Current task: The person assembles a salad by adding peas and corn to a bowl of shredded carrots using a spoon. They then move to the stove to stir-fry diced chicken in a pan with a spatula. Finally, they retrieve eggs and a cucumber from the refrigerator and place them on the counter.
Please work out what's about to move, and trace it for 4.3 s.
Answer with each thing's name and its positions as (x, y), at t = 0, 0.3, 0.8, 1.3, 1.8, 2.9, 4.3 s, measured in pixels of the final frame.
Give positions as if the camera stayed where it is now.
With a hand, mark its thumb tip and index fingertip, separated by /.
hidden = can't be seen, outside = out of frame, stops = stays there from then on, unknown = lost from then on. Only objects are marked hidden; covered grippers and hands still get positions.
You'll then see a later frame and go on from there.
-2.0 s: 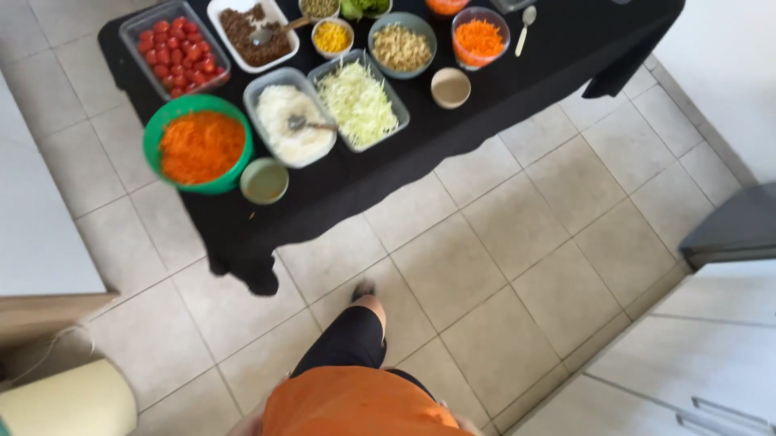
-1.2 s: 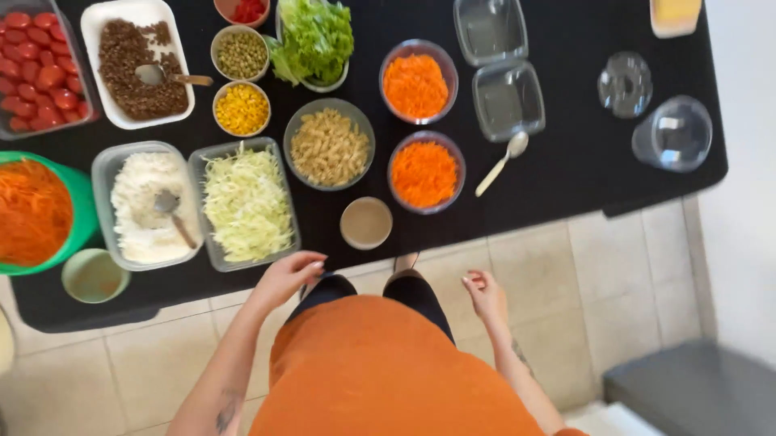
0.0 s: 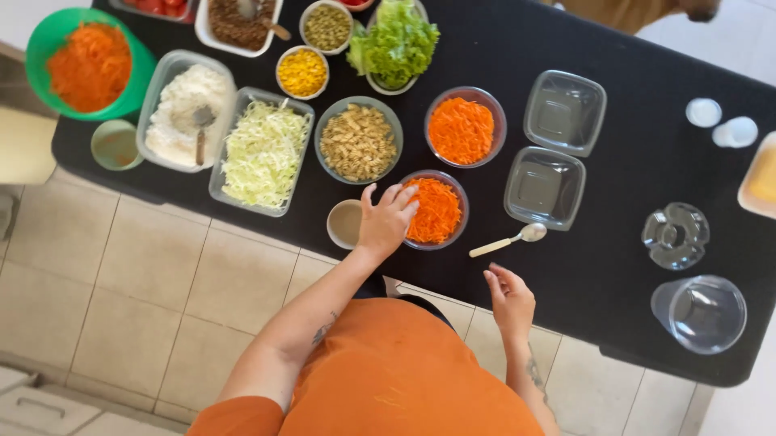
metal spoon with cream handle: (508, 241) (508, 241) (507, 236) (531, 257) (533, 284) (490, 201) (412, 203)
small cup of green peas: (327, 27) (327, 27) (327, 27) (327, 27) (327, 27) (251, 208) (374, 212)
left hand: (415, 215)/(416, 204) (403, 227)/(401, 216) (302, 306)/(296, 312) (305, 228)/(302, 213) (347, 63)/outside (270, 239)/(225, 176) (349, 176)/(379, 180)
right hand: (488, 275)/(494, 263) (464, 265)/(465, 245) (493, 237)/(495, 257) (512, 267)/(511, 269) (511, 293)/(509, 289) (459, 237)/(470, 227) (436, 240)/(425, 221)

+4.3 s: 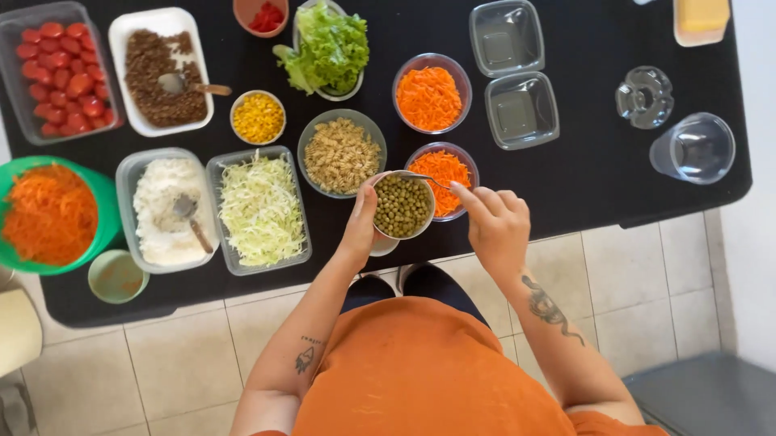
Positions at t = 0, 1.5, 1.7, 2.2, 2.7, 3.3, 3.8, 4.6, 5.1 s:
metal spoon with cream handle: (430, 179) (458, 204) (455, 198) (451, 162) (432, 199) (444, 199) (455, 191) (459, 171) (449, 184)
small cup of green peas: (400, 205) (373, 209) (369, 214) (371, 211) (400, 202) (408, 207) (375, 216) stops
left hand: (369, 183)/(387, 175) (338, 186)/(347, 183) (333, 195)/(345, 190) (335, 193)/(350, 188) (373, 176)/(384, 170) (381, 181)/(391, 177) (345, 192)/(355, 190) stops
right hand: (472, 199)/(455, 188) (472, 212)/(465, 206) (469, 205)/(463, 198) (475, 185)/(460, 173) (449, 209)/(435, 199) (458, 208)/(450, 201) (468, 198)/(462, 192) (470, 181)/(466, 177) (461, 190)/(455, 185)

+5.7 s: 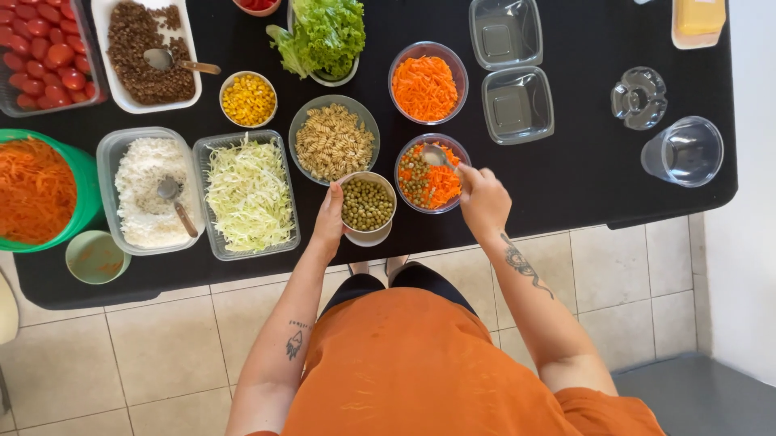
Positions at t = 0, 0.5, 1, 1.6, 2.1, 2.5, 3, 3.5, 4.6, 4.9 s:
metal spoon with cream handle: (450, 166) (434, 181) (448, 161) (446, 213) (449, 169) (447, 163) (447, 170) (460, 150) (602, 170) (603, 160)
small cup of green peas: (366, 203) (365, 203) (382, 205) (414, 223) (397, 230) (393, 228) (394, 226) (400, 225) (543, 188) (540, 181)
clear bowl of shredded carrots: (433, 173) (433, 173) (433, 173) (433, 173) (433, 173) (433, 173) (433, 173) (433, 173) (426, 176) (414, 176)
left hand: (333, 177)/(345, 175) (334, 175)/(345, 174) (350, 184)/(356, 179) (383, 214)/(385, 206) (365, 221)/(371, 213) (357, 218)/(364, 211) (360, 217)/(368, 208) (369, 214)/(373, 209) (422, 216)/(424, 214) (383, 191)/(371, 173)
right hand: (463, 178)/(457, 168) (451, 187)/(442, 180) (472, 173)/(461, 169) (460, 215)/(452, 210) (463, 176)/(457, 169) (462, 166)/(456, 160) (460, 175)/(455, 168) (481, 162)/(473, 151) (571, 185)/(580, 191) (571, 176)/(581, 183)

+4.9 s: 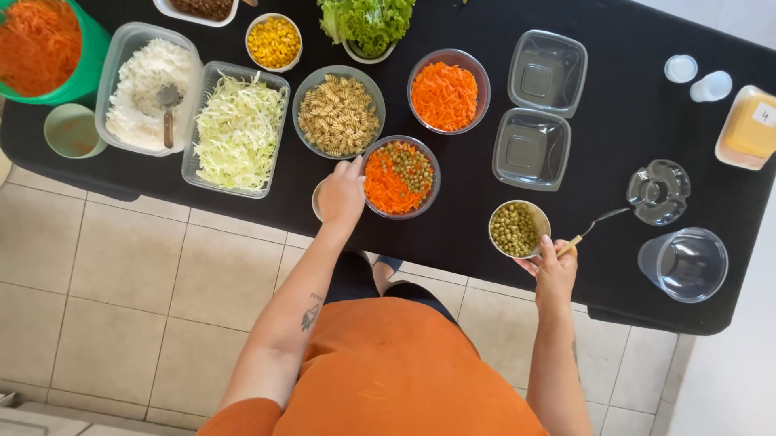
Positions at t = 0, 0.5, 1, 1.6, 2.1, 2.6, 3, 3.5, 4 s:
metal spoon with cream handle: (587, 231) (485, 76) outside outside outside outside outside outside (302, 172)
small cup of green peas: (518, 229) (416, 101) outside outside stops
small cup of yellow corn: (274, 42) (274, 42) (274, 42) (290, 48) (263, 50) (202, 66) (187, 86) (178, 101) (270, 200)
left hand: (362, 178)/(358, 157) (289, 80)/(284, 71) (256, 44)/(264, 43) (266, 41)/(273, 27) (227, 38)/(246, 29) (162, 48)/(188, 46) (151, 67)/(179, 68) (133, 72)/(175, 78) (222, 176)/(264, 164)
right hand: (550, 236)/(557, 246) (448, 103)/(460, 109) outside/(328, 3) outside (297, 35)/(301, 26) outside outside outside (349, 166)/(323, 159)

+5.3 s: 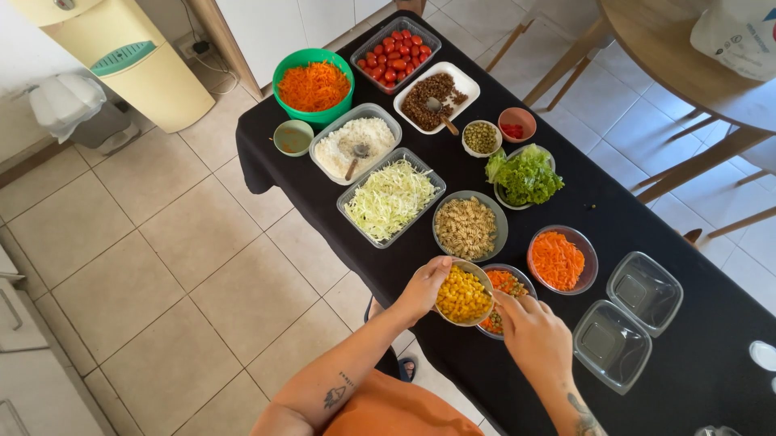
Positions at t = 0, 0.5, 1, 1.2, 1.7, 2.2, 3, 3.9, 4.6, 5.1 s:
metal spoon with cream handle: (490, 297) (501, 307) (510, 329) (509, 330) (497, 324) (511, 322) (511, 317) (532, 285) (483, 317) (499, 314)
small cup of yellow corn: (463, 294) (469, 308) (482, 319) (480, 318) (466, 312) (458, 312) (431, 307) (434, 291) (458, 310) (465, 305)
left hand: (449, 259)/(462, 267) (460, 271)/(464, 271) (484, 284)/(485, 287) (482, 284)/(486, 287) (465, 279)/(474, 282) (454, 281)/(463, 283) (423, 279)/(438, 281) (426, 258)/(440, 263) (459, 275)/(460, 277) (461, 270)/(473, 274)
right hand: (503, 311)/(498, 297) (506, 321)/(506, 313) (516, 342)/(516, 333) (513, 342)/(513, 333) (501, 332)/(503, 326) (515, 334)/(517, 326) (514, 331)/(515, 324) (547, 309)/(534, 295) (493, 328)/(487, 317) (512, 330)/(507, 316)

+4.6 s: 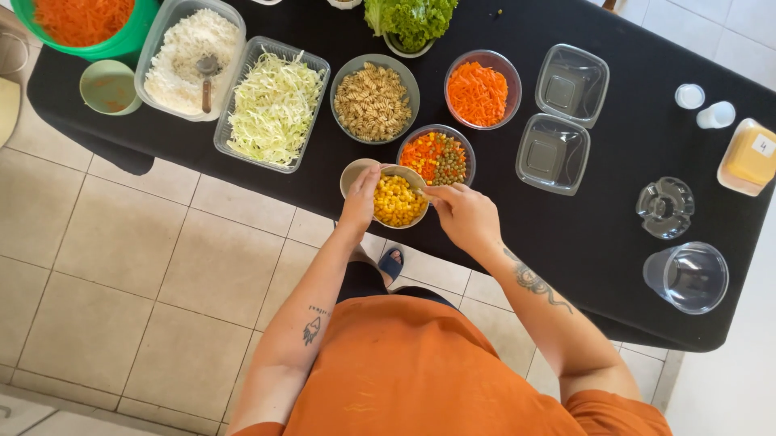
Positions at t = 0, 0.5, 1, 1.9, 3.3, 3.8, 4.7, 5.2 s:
metal spoon with cream handle: (423, 194) (438, 183) (462, 173) (458, 148) (422, 188) (428, 196) (447, 163) (453, 166)
small cup of yellow corn: (398, 199) (402, 190) (377, 201) (358, 207) (391, 205) (399, 202) (368, 208) (363, 207)
left hand: (381, 163)/(387, 163) (382, 157)/(398, 154) (356, 172)/(371, 167) (330, 178)/(348, 174) (369, 174)/(383, 169) (380, 170)/(390, 168) (340, 181)/(358, 177) (334, 180)/(352, 175)
right hand: (437, 200)/(427, 191) (456, 192)/(446, 181) (478, 185)/(470, 174) (472, 162)/(465, 151) (450, 199)/(429, 191) (445, 206)/(439, 194) (467, 181)/(455, 172) (473, 176)/(463, 170)

